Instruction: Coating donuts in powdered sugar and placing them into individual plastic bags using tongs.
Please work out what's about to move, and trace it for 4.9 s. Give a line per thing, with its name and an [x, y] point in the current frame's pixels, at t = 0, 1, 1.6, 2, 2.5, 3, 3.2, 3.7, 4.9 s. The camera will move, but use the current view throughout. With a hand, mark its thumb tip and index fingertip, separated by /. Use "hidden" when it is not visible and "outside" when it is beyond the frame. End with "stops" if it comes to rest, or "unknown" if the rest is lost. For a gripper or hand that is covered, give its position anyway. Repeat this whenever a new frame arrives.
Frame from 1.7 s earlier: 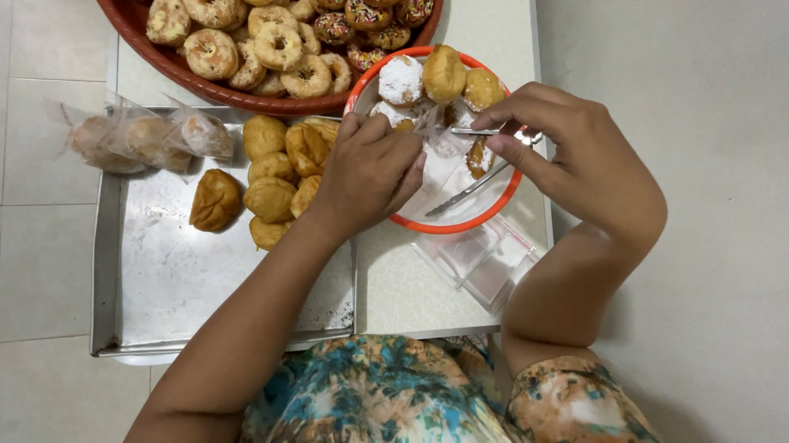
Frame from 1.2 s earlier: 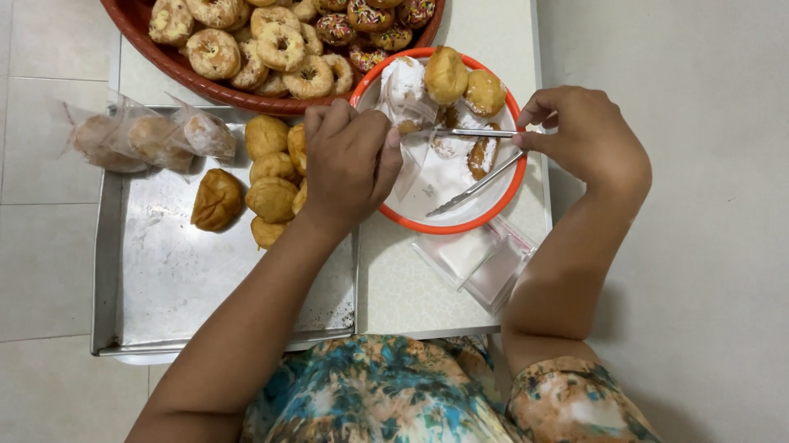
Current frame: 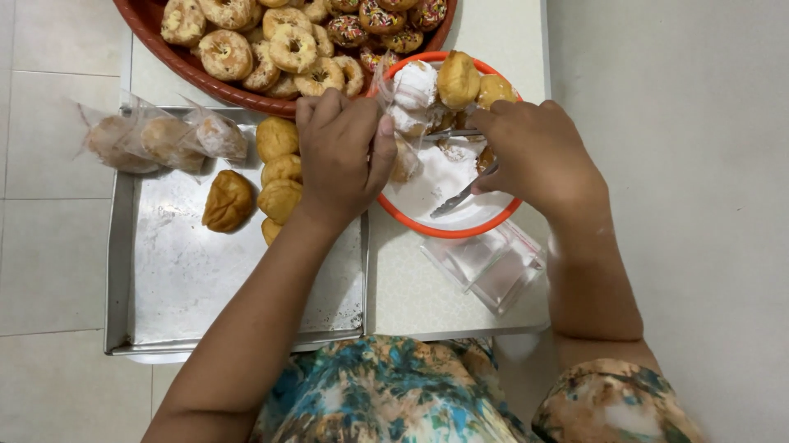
metal tongs: [478, 160] [473, 166] [487, 174] [480, 194] [482, 183] [486, 170] [473, 183] [487, 157] [507, 185]
round sugar-coated donut: [404, 164] [409, 159] [417, 170] [421, 195] [430, 184] [431, 171] [413, 193] [405, 166] [413, 167]
left hand: [386, 120]/[375, 142] [381, 118]/[370, 136] [386, 121]/[376, 132] [383, 121]/[377, 130] [384, 120]/[375, 135] [385, 121]/[382, 123] [382, 121]/[373, 131] stops
right hand: [485, 190]/[475, 130] [467, 184]/[490, 159] [482, 201]/[508, 170] [479, 217]/[486, 186] [483, 205]/[503, 193] [482, 194]/[494, 177] [478, 205]/[477, 172] [487, 167]/[509, 169] [509, 205]/[512, 173]

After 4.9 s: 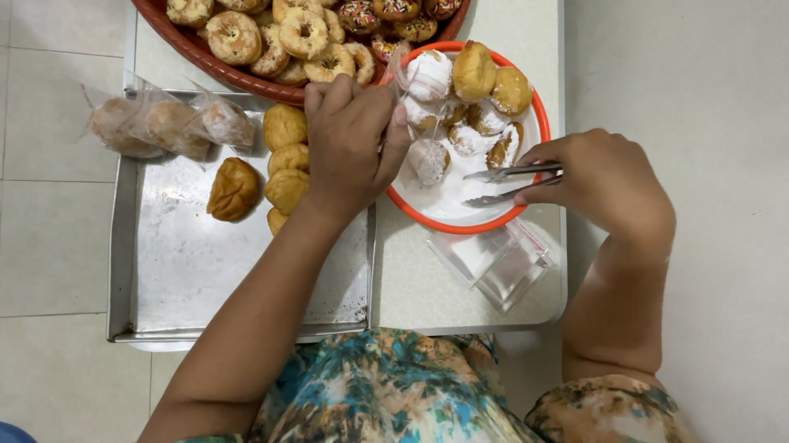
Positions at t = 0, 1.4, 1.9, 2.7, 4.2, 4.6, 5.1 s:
metal tongs: [518, 182] [506, 155] [497, 154] [490, 163] [511, 150] [496, 151] [490, 165]
round sugar-coated donut: [427, 161] [427, 162] [440, 149] [425, 169] [427, 161] [438, 156] [422, 182]
right hand: [520, 203]/[523, 170] [504, 179]/[517, 137] [491, 177]/[500, 139] [484, 182]/[499, 147] [513, 162]/[526, 148] [491, 171]/[510, 145] [491, 179]/[501, 160]

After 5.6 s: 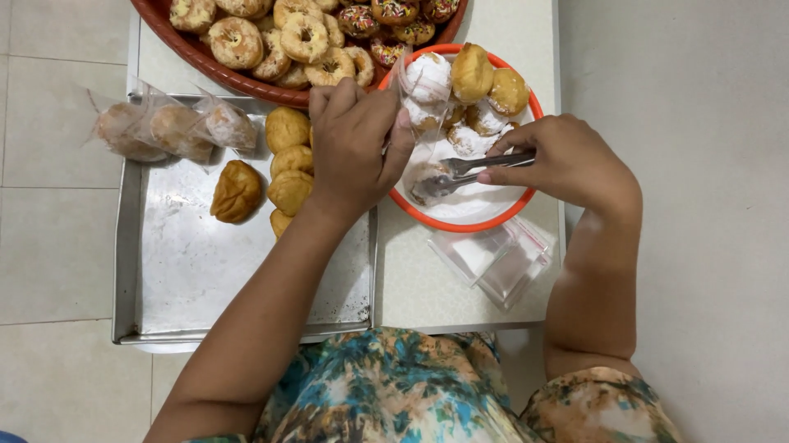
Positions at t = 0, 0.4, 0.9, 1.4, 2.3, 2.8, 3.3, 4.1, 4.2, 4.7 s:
metal tongs: [482, 169] [472, 180] [490, 179] [504, 162] [492, 170] [494, 163] [483, 171] [487, 175] [482, 176] [509, 161]
round sugar-coated donut: [428, 183] [419, 172] [438, 180] [431, 165] [434, 176] [425, 189] [432, 184] [440, 180] stops
right hand: [483, 180]/[489, 166] [463, 198]/[468, 174] [487, 199]/[494, 163] [504, 185]/[508, 148] [496, 180]/[500, 169] [498, 172]/[496, 160] [488, 183]/[491, 167] [486, 199]/[495, 167] [482, 195]/[493, 164] [506, 182]/[521, 147]

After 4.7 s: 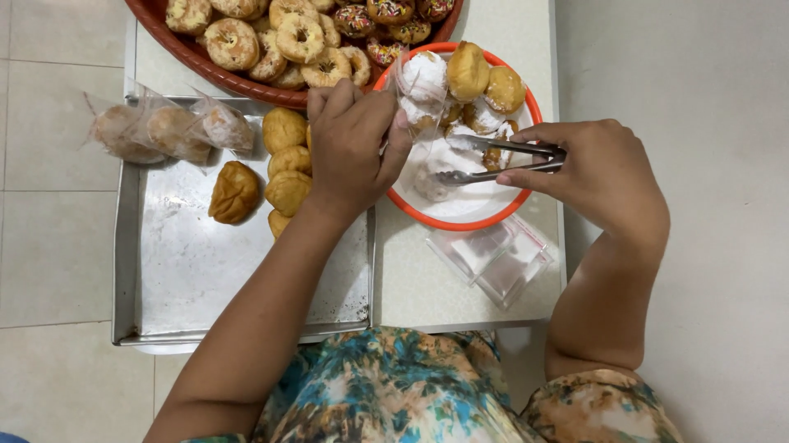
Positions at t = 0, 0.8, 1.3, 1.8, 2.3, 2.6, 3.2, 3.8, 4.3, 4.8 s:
metal tongs: [505, 159] [583, 125] [576, 134] [545, 141] [506, 146] [524, 142] [506, 143] [521, 139] [513, 150] [519, 137]
small clear plastic bag: [408, 92] [431, 112] [442, 129] [447, 129] [458, 143] [454, 129] [469, 141] [480, 150] [474, 147] [478, 142]
left hand: [397, 116]/[384, 134] [413, 122]/[405, 131] [417, 136]/[419, 133] [424, 139]/[429, 136] [436, 136]/[441, 133] [440, 136]/[431, 131] [444, 139]/[436, 145] [455, 139]/[447, 131] [447, 136]/[438, 135] [456, 143]/[453, 114]
right hand: [502, 180]/[518, 144] [590, 140]/[598, 116] [584, 143]/[596, 124] [549, 153]/[556, 136] [505, 159]/[510, 134] [525, 155]/[529, 137] [504, 156]/[505, 132] [526, 151]/[524, 127] [515, 169]/[515, 140] [525, 154]/[525, 124]

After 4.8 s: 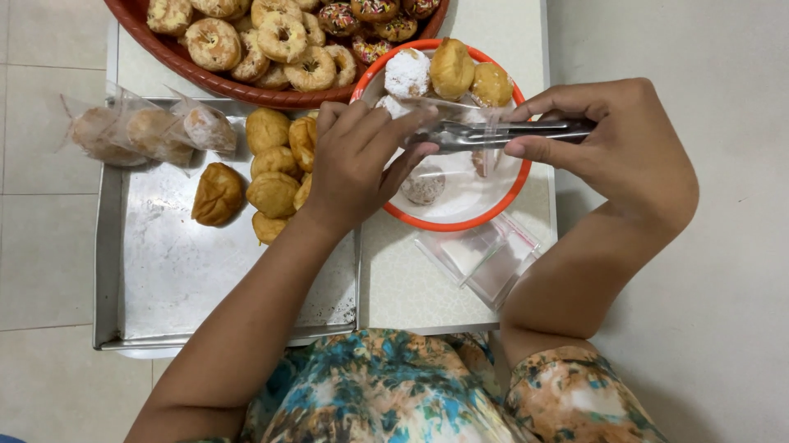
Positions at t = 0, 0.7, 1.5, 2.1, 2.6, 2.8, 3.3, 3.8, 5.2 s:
metal tongs: [502, 134] [506, 135] [506, 133] [518, 132] [573, 146] [511, 156] [495, 147] [483, 153] [530, 144]
small clear plastic bag: [459, 139] [462, 143] [459, 143] [452, 129] [431, 108] [428, 109] [430, 110] stops
round sugar-coated donut: [423, 183] [423, 183] [423, 183] [423, 183] [423, 183] [423, 183] [440, 156] [430, 167] [445, 144]
left hand: [436, 141]/[432, 111] [434, 140]/[428, 125] [437, 146]/[430, 121] [428, 137]/[420, 125] [400, 110]/[395, 99] stops
right hand: [508, 151]/[508, 121] [509, 153]/[510, 119] [504, 150]/[510, 117] [523, 154]/[529, 118] [581, 167]/[587, 132] [515, 174]/[511, 143] [488, 170]/[497, 136] [484, 176]/[488, 139] [530, 173]/[535, 126]

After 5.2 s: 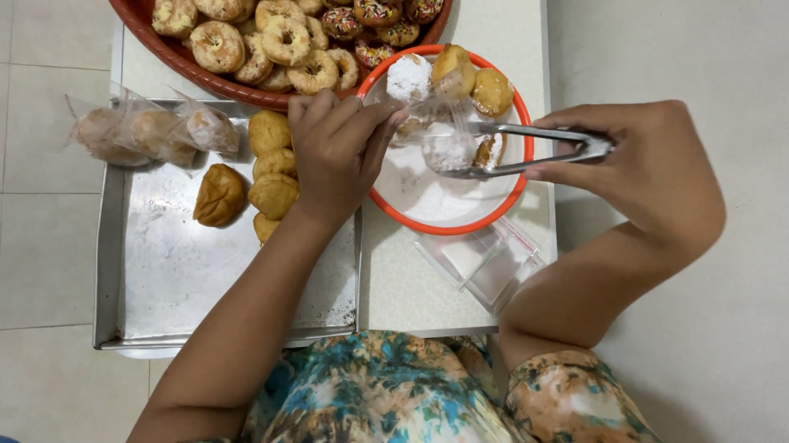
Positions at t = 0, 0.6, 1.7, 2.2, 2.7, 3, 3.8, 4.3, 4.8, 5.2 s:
metal tongs: [530, 149] [588, 156] [568, 153] [569, 155] [493, 157] [513, 142] [555, 113] [553, 110] [549, 111] [545, 112]
small clear plastic bag: [438, 112] [446, 127] [421, 118] [424, 120] [436, 104] [431, 101] [432, 110] [435, 100] [443, 105] [451, 118]
round sugar-coated donut: [448, 148] [489, 146] [486, 152] [488, 154] [437, 172] [426, 177] stops
left hand: [403, 111]/[396, 107] [416, 123]/[408, 117] [398, 140]/[375, 84] [395, 141]/[392, 138] [382, 101]/[383, 103] [380, 99]/[382, 101] [382, 103]/[390, 102] [379, 100]/[388, 95] [381, 109]/[400, 101] [383, 111]/[404, 103]
right hand: [530, 178]/[536, 132] [587, 187]/[604, 134] [568, 176]/[579, 136] [567, 177]/[578, 138] [495, 175]/[496, 139] [516, 157]/[519, 133] [569, 116]/[568, 97] [568, 110]/[566, 95] [568, 111]/[565, 95] [560, 113]/[559, 97]

